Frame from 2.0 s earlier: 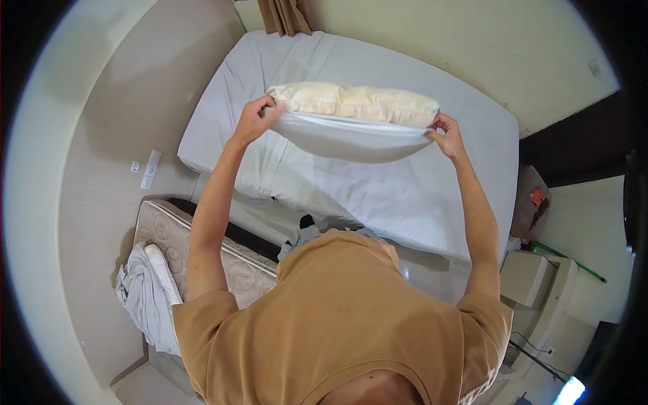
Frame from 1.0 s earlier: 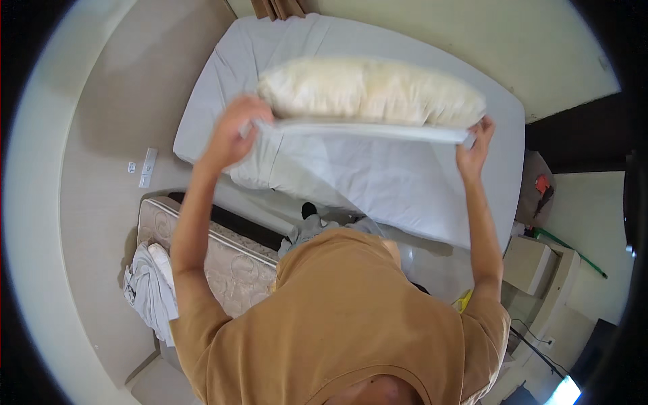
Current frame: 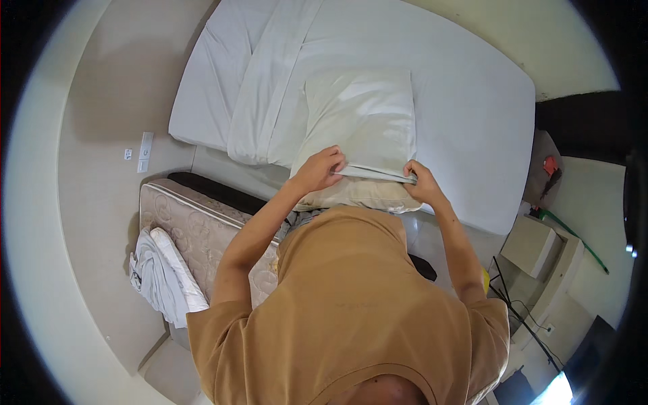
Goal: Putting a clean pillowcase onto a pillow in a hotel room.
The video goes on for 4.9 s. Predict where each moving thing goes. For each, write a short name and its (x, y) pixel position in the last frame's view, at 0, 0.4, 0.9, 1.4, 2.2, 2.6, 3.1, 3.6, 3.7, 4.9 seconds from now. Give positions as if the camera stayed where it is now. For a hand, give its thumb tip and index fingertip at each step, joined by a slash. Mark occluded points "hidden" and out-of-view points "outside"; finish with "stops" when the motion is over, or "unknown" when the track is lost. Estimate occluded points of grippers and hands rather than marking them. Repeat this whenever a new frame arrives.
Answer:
cream pillow: (359, 192) (357, 202) (375, 149) (424, 94) (381, 178) (342, 162) (351, 151) (340, 153) (337, 134) (348, 92)
white pillowcase: (359, 127) (360, 135) (357, 117) (356, 130) (355, 201) (354, 194) (360, 183) (347, 188) (353, 173) (356, 141)
left hand: (341, 176)/(340, 166) (290, 191)/(286, 184) (268, 139)/(269, 138) (222, 80)/(220, 72) (281, 120)/(285, 115) (274, 104)/(280, 115) (289, 101)/(295, 112) (278, 129)/(260, 127) (279, 118)/(272, 115) (260, 116)/(259, 86)
right hand: (406, 182)/(406, 171) (420, 188)/(425, 182) (467, 148)/(464, 143) (496, 101)/(495, 91) (334, 112)/(331, 110) (310, 131)/(299, 122) (311, 132)/(319, 130) (307, 104)/(297, 103) (307, 88)/(295, 88) (303, 60)/(299, 53)

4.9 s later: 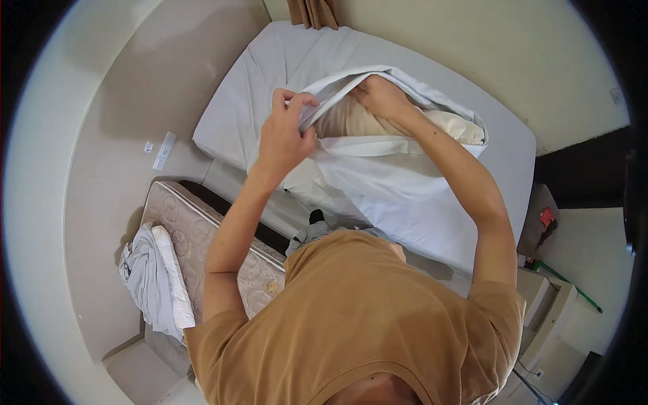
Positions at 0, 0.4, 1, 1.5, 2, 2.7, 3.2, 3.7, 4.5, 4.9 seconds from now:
cream pillow: (380, 124) (382, 123) (389, 122) (408, 110) (392, 121) (356, 143) (363, 148) (369, 152) (377, 158) (368, 162)
white pillowcase: (380, 165) (382, 164) (378, 162) (380, 147) (363, 155) (349, 182) (348, 185) (346, 177) stops
left hand: (307, 128)/(314, 103) (330, 127)/(323, 113) (328, 85)/(325, 86) (316, 77)/(315, 79) (298, 95)/(293, 87) (379, 94)/(379, 92) (377, 113)/(384, 110) (402, 139)/(398, 133) (377, 129)/(369, 114) (396, 126)/(386, 115)
right hand: (347, 93)/(343, 87) (354, 91)/(349, 79) (401, 108)/(388, 87) (463, 104)/(459, 99) (435, 153)/(450, 141) (411, 157)/(415, 152) (409, 156)/(422, 140) (372, 153)/(381, 142) (428, 167)/(432, 164) (408, 148)/(403, 134)

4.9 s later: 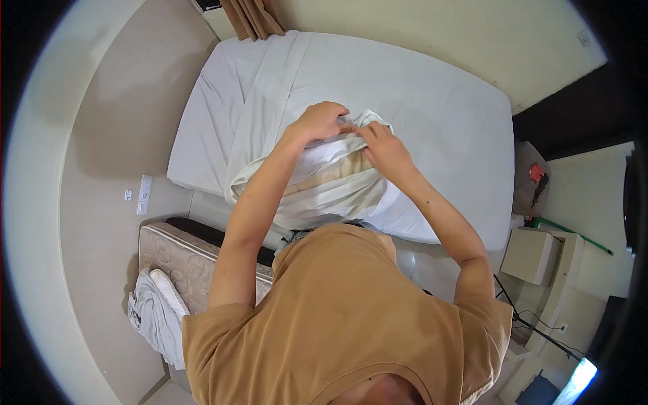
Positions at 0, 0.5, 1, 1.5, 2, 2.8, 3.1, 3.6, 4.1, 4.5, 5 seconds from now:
white pillowcase: (322, 187) (324, 183) (309, 175) (313, 184) (331, 101) (351, 126) (356, 120) (360, 137) (352, 152) (356, 142) (277, 136)
left hand: (355, 127)/(343, 118) (355, 124)/(346, 117) (270, 217)/(273, 206) (242, 219)/(236, 210) (226, 64)/(205, 69) (302, 176)/(296, 173) (317, 164)/(312, 168) (306, 188)/(302, 192) (286, 212)/(279, 215) (316, 149)/(313, 156) (226, 121)/(228, 128)
right hand: (371, 148)/(363, 134) (390, 152)/(387, 140) (393, 171)/(392, 164) (396, 156)/(401, 149) (437, 48)/(441, 40) (416, 178)/(418, 176) (391, 161)/(399, 170) (386, 184)/(396, 188) (404, 211)/(408, 218) (390, 146)/(390, 155) (313, 117)/(317, 120)

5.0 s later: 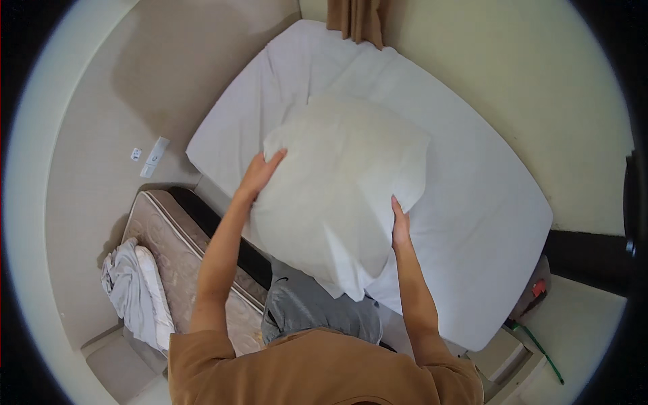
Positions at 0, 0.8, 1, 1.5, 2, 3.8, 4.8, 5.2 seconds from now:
white pillowcase: (339, 187) (285, 87) (281, 86) (278, 98) (272, 99) stops
left hand: (287, 150)/(284, 154) (220, 106)/(215, 118) (219, 100)/(218, 109) (209, 126)/(214, 134) (205, 136)/(210, 143) (254, 238)/(254, 236) (287, 354)/(285, 353) (225, 334)/(221, 333)
right hand: (394, 196)/(391, 190) (275, 134)/(280, 147) (271, 135)/(278, 149) (268, 164)/(270, 171) (269, 174)/(271, 181) (307, 241)/(312, 233) (348, 285)/(350, 274) (310, 284)/(311, 277)

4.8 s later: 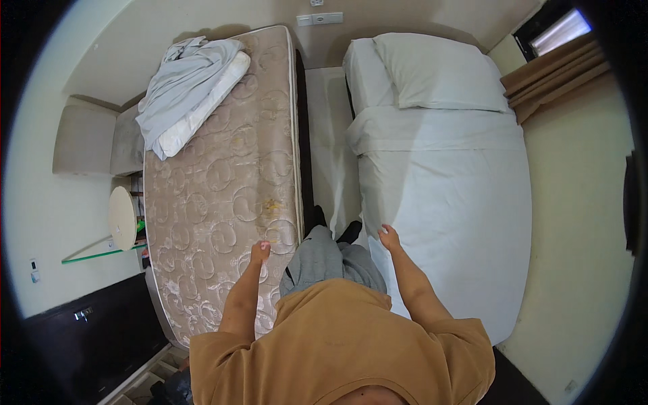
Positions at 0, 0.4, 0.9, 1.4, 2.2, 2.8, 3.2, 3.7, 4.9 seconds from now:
stained bare pillow: (208, 104) (208, 104) (208, 104) (227, 109) (358, 152) (379, 138) (372, 137) (368, 164) (480, 151)
large pale grey sheet: (182, 93) (182, 93) (182, 93) (191, 94) (252, 133) (279, 136) (277, 152) (285, 176) (355, 180)
left hand: (269, 243)/(265, 241) (234, 179)/(229, 177) (200, 107)/(180, 95) (200, 106)/(194, 105) (242, 150)/(236, 148) (236, 137)/(237, 141) (292, 231)/(291, 210) (259, 190)/(257, 184) (340, 179)/(343, 181)
right hand: (377, 229)/(382, 224) (354, 202)/(357, 199) (372, 209)/(374, 210) (349, 194)/(350, 195) (321, 142)/(312, 146) (338, 153)/(332, 155) (338, 155)/(335, 159) (343, 208)/(335, 206) (436, 260)/(451, 219)

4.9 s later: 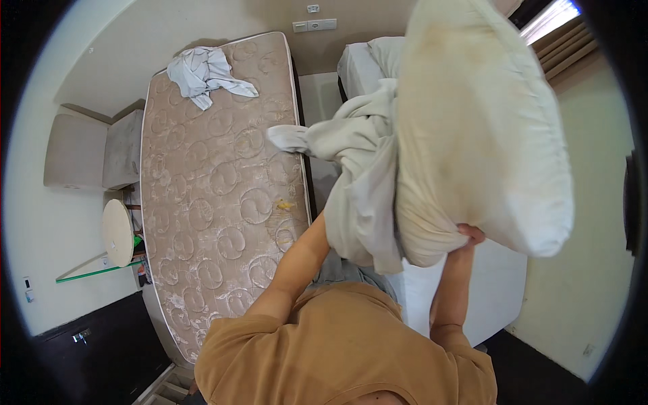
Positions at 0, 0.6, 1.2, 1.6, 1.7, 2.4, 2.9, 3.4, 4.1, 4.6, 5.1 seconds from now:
stained bare pillow: (476, 137) (335, 174) (335, 174) (335, 174) (335, 174) (335, 174) (335, 174) (335, 174) (335, 174) (335, 174) hidden
large pale grey sheet: (359, 177) (313, 184) (313, 184) (313, 184) (313, 184) (313, 184) (313, 184) (313, 184) hidden hidden hidden
crumpled white sheet: (205, 74) (205, 74) (205, 74) (205, 74) (205, 74) (251, 92) (256, 150) (289, 198) (355, 257) (376, 257) (340, 191)
left hand: (348, 175)/(349, 177) (298, 223)/(299, 224) (272, 181)/(274, 182) (245, 111)/(242, 115) (254, 98)/(247, 106) (300, 190)/(300, 192) (270, 185)/(281, 186) (293, 218)/(298, 204) (304, 263)/(289, 244) (371, 253)/(370, 242) (336, 198)/(327, 191)
right hand: (460, 228)/(466, 191) (369, 240)/(371, 243) (387, 233)/(386, 235) (370, 227)/(369, 228) (369, 233)/(368, 235) (322, 160)/(310, 168) (296, 224)/(291, 228) (362, 256)/(353, 258) (387, 277)/(377, 262) (405, 260)/(418, 242) (376, 288)/(385, 269)

